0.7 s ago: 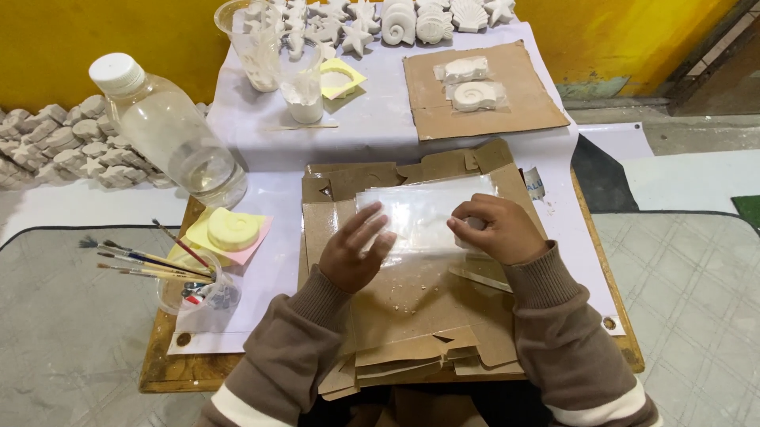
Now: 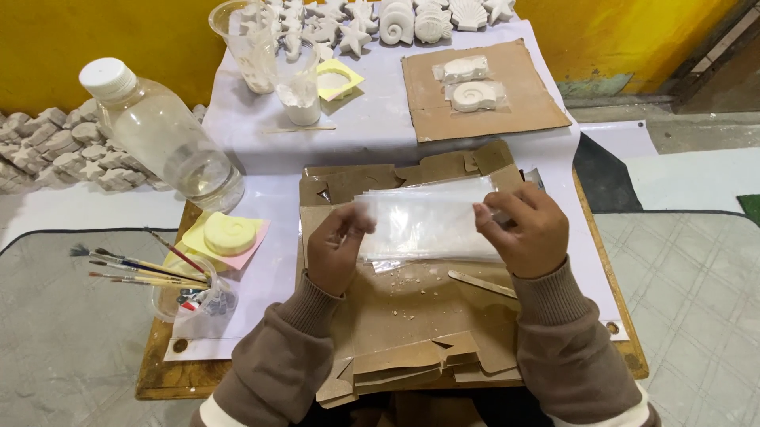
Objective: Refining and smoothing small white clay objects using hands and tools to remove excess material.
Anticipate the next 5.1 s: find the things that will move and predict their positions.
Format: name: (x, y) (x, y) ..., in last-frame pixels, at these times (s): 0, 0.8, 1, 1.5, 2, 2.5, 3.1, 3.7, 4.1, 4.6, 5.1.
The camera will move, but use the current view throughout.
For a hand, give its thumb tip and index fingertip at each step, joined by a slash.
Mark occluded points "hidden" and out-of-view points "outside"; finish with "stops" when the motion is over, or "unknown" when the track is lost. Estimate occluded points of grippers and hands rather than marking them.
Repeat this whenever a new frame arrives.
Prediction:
clear plastic bag: (425, 229) (375, 291) (381, 307) (407, 289) (411, 305) (395, 297) (395, 300) (392, 301) (394, 300) (396, 301) (402, 304)
white clay shell piece: (500, 218) (481, 278) (450, 296) (468, 243) (449, 264) (472, 206) (466, 212) (442, 272) (442, 269) (436, 265) (435, 268)
left hand: (365, 219)/(368, 212) (373, 250)/(375, 215) (385, 276)/(394, 231) (390, 257)/(415, 249) (390, 247)/(378, 219) (378, 238)/(382, 227) (387, 248)/(392, 233) (388, 243)/(386, 232) (387, 241)/(386, 234) (390, 244)/(389, 237) (403, 268)/(395, 264)
right hand: (475, 204)/(489, 209) (470, 258)/(422, 245) (416, 269)/(396, 257) (449, 219)/(440, 231) (431, 226)/(423, 237) (482, 202)/(469, 194) (469, 205)/(463, 197) (440, 282)/(432, 265) (437, 278)/(430, 260) (432, 276)/(428, 257) (432, 283)/(426, 263)

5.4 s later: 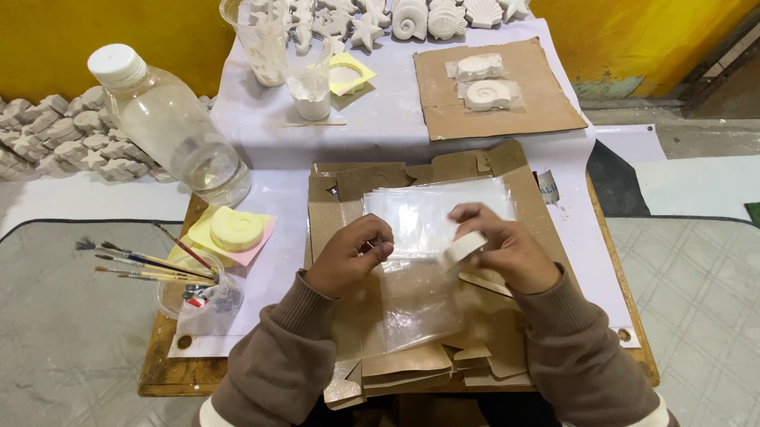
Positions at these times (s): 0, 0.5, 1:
white clay shell piece: (463, 249) (462, 218) (461, 232)
right hand: (456, 265)/(455, 244) (456, 224)/(463, 209) (469, 234)/(456, 213)

